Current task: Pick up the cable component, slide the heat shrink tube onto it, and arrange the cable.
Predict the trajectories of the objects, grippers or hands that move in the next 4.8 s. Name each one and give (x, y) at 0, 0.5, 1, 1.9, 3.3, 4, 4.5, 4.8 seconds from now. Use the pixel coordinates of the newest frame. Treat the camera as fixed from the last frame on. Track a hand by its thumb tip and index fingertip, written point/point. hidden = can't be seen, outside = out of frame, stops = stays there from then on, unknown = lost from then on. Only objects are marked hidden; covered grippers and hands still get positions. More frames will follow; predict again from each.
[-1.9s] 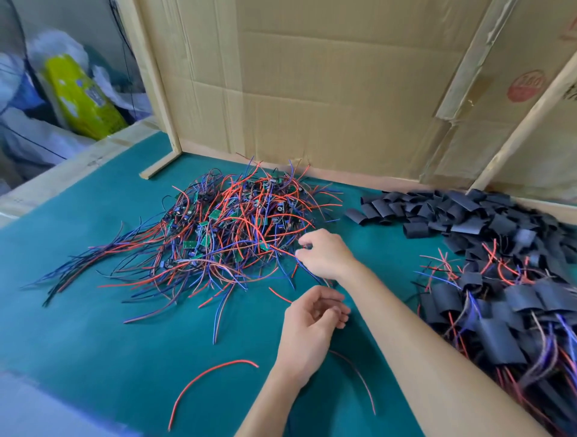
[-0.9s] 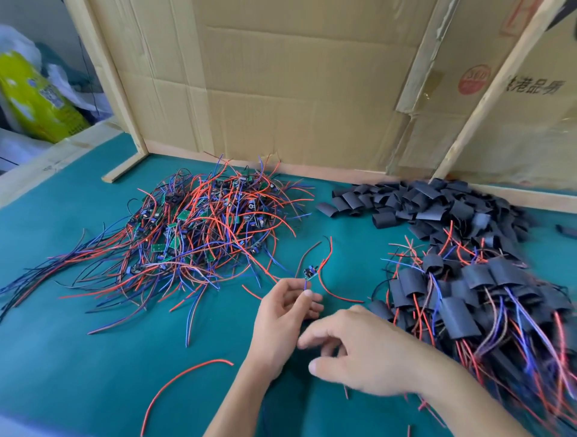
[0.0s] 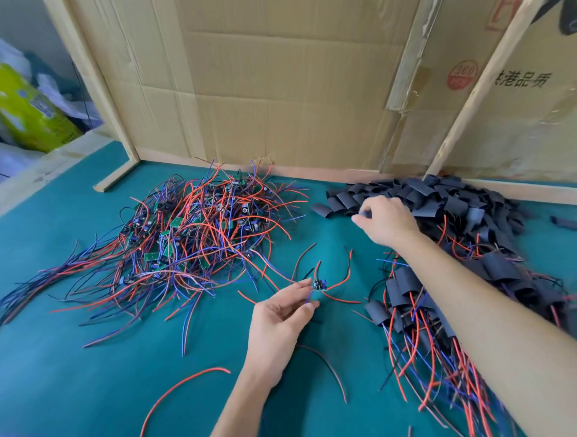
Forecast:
small circuit board with colored wires: (319, 285) (318, 285) (316, 299) (295, 329) (296, 334) (298, 338) stops
black heat shrink tube: (348, 253) (330, 274) (321, 286) (337, 263) (352, 254) (357, 255) (361, 257) (360, 263)
left hand: (311, 307)/(317, 291) (308, 308)/(313, 284) (302, 297)/(310, 298) (303, 299)/(297, 288) (311, 309)/(321, 291) (314, 318)/(332, 309) stops
right hand: (355, 215)/(364, 221) (323, 255)/(325, 259) (313, 268)/(311, 270) (349, 251)/(346, 249) (365, 246)/(369, 256) (373, 241)/(374, 248) (373, 242)/(377, 248) (368, 246)/(371, 248)

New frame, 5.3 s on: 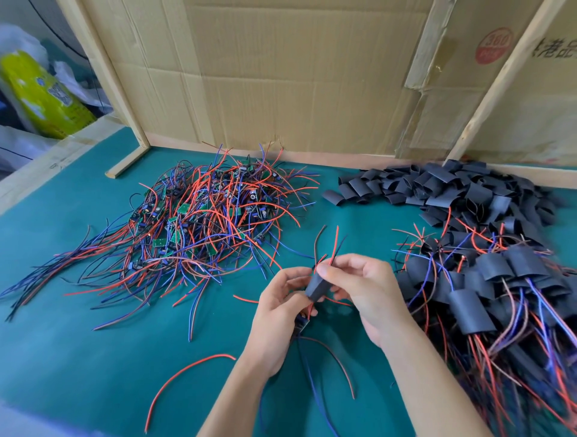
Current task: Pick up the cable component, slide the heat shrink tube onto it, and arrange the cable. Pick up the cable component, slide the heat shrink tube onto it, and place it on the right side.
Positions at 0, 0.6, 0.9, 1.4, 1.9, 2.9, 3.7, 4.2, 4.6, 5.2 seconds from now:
small circuit board with colored wires: (301, 323) (319, 287) (326, 293) (329, 290) (329, 280) hidden hidden hidden hidden hidden
black heat shrink tube: (318, 284) (333, 274) (335, 280) (331, 287) (330, 277) hidden hidden hidden hidden hidden
small circuit board with colored wires: hidden hidden hidden hidden hidden hidden (313, 282) (305, 310) stops
left hand: (310, 301)/(317, 278) (320, 299)/(315, 280) (329, 305)/(319, 292) (324, 301)/(314, 296) (325, 285)/(319, 301) (309, 291)/(315, 295) (287, 270)/(310, 271) (307, 289)/(315, 279) stops
right hand: (319, 268)/(320, 269) (336, 249)/(341, 252) (337, 251)/(344, 258) (333, 257)/(340, 272) (328, 259)/(325, 266) (273, 236)/(268, 231) (321, 300)/(336, 309) (387, 213)/(387, 215) (446, 213)/(441, 205) (431, 171)/(421, 162)

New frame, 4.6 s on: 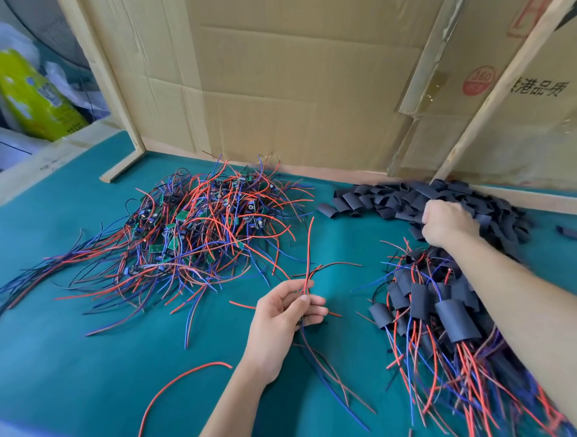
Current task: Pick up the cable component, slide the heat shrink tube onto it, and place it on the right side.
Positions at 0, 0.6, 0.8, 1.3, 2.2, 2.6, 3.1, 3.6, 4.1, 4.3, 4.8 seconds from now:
small circuit board with colored wires: (300, 320) (301, 318) (302, 319) (303, 318) (300, 313) (303, 316) (304, 318) (305, 318) (300, 318) (301, 316) (322, 293)
black heat shrink tube: hidden (403, 187) (384, 216) (337, 237) (378, 239) (385, 244) (380, 253) (375, 255) (337, 280) (331, 285) (341, 277)
left hand: (304, 299)/(312, 290) (304, 297)/(312, 288) (305, 296)/(313, 286) (303, 295)/(308, 274) (308, 305)/(319, 285) (312, 307)/(325, 289) (312, 309)/(328, 290) (313, 309)/(330, 291) (313, 306)/(308, 275) (318, 310)/(311, 278) (316, 303)/(312, 300)
right hand: (433, 229)/(429, 221) (422, 190)/(412, 181) (381, 211)/(374, 202) (355, 243)/(344, 235) (369, 253)/(377, 233) (370, 251)/(384, 228) (369, 247)/(390, 250) (363, 250)/(386, 251) (319, 282)/(331, 282) (317, 288)/(326, 291) (329, 273)/(331, 280)

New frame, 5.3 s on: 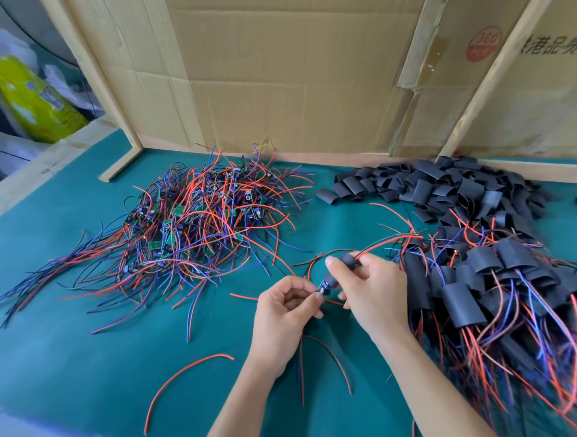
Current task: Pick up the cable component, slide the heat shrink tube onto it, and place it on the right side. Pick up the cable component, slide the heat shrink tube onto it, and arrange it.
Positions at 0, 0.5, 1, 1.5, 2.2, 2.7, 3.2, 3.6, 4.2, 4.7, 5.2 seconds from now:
small circuit board with colored wires: (325, 288) (318, 282) (441, 265) stops
black heat shrink tube: (341, 270) (320, 279) (441, 263) stops
small circuit board with colored wires: hidden hidden hidden hidden (283, 263) (296, 307) (294, 311) stops
black heat shrink tube: (326, 196) (326, 196) (326, 196) (326, 196) (326, 196) (326, 196) (336, 212) (346, 231) (302, 275) (312, 282) (303, 283)
left hand: (319, 296)/(317, 295) (313, 292)/(308, 297) (309, 287)/(311, 296) (307, 291)/(310, 296) (285, 269)/(301, 273) (304, 279)/(306, 285) (291, 271)/(310, 271) (286, 272)/(301, 264) (296, 283)/(315, 267) (289, 273)/(306, 260) (287, 277)/(308, 268)
right hand: (330, 257)/(337, 277) (319, 265)/(316, 274) (507, 202)/(514, 192) (272, 213)/(277, 214) (315, 312)/(329, 322) (313, 391)/(321, 377) (317, 215)/(322, 202) (332, 231)/(331, 238) (291, 288)/(311, 294) (321, 271)/(321, 257) (305, 273)/(312, 270)

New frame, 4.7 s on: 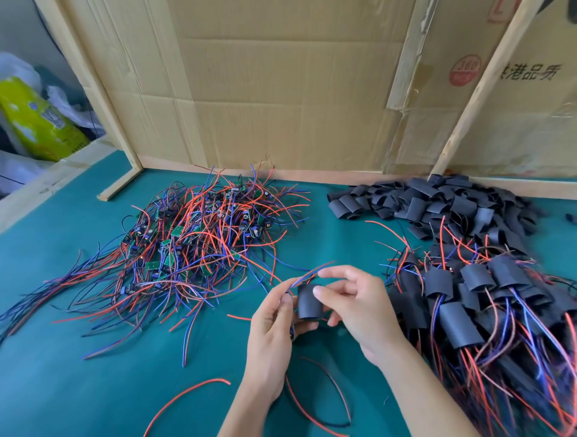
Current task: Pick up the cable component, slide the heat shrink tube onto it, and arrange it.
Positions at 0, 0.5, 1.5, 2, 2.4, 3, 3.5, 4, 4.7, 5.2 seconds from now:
small circuit board with colored wires: (293, 332) (291, 334) (292, 337) (294, 338) (296, 341) (297, 342) (296, 341) (296, 337) (315, 307) (310, 302)
black heat shrink tube: (309, 302) (300, 304) (346, 265) (343, 263) (312, 290) (306, 298) (308, 290) (321, 284) (338, 280) (328, 286)
left hand: (286, 293)/(303, 280) (284, 297)/(306, 288) (283, 298)/(302, 292) (290, 300)/(306, 297) (297, 303)/(314, 297) (298, 313)/(314, 288) (301, 300)/(311, 314) (299, 302)/(310, 313) (316, 320)/(317, 303) (313, 312)/(310, 303)
right hand: (319, 290)/(319, 277) (303, 293)/(309, 290) (360, 253)/(368, 261) (355, 253)/(364, 260) (319, 275)/(341, 259) (312, 277)/(339, 257) (318, 282)/(320, 268) (318, 284)/(316, 274) (326, 277)/(333, 259) (327, 272)/(329, 275)

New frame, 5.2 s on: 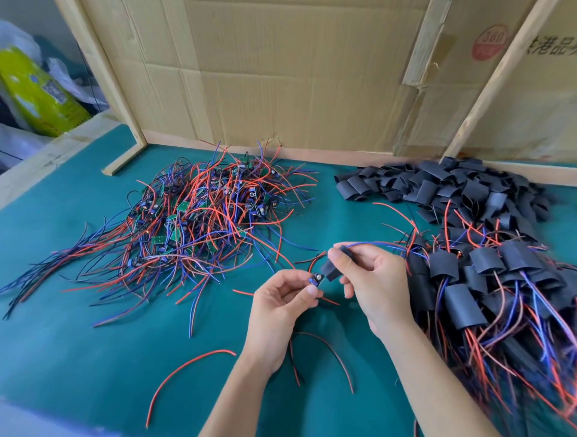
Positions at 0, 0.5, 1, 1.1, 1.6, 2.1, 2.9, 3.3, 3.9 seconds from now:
small circuit board with colored wires: (316, 280) (318, 277) (328, 269) (373, 267) (424, 269) (479, 273) stops
black heat shrink tube: (334, 265) (322, 274) (329, 268) (374, 266) (425, 268) (479, 271) stops
small circuit board with colored wires: hidden hidden hidden hidden hidden hidden (291, 275) (295, 307) (291, 307)
left hand: (319, 289)/(316, 280) (313, 286)/(306, 283) (314, 287)/(306, 289) (309, 277)/(307, 286) (307, 286)/(310, 286) (308, 292)/(308, 288) (284, 269)/(299, 268) (296, 278)/(312, 275) (302, 281)/(312, 268)
right hand: (333, 251)/(335, 254) (326, 257)/(319, 260) (332, 265)/(331, 245) (375, 252)/(371, 238) (373, 196)/(371, 186) (282, 239)/(295, 237) (320, 323)/(328, 329) (344, 217)/(338, 219) (355, 197)/(356, 205)

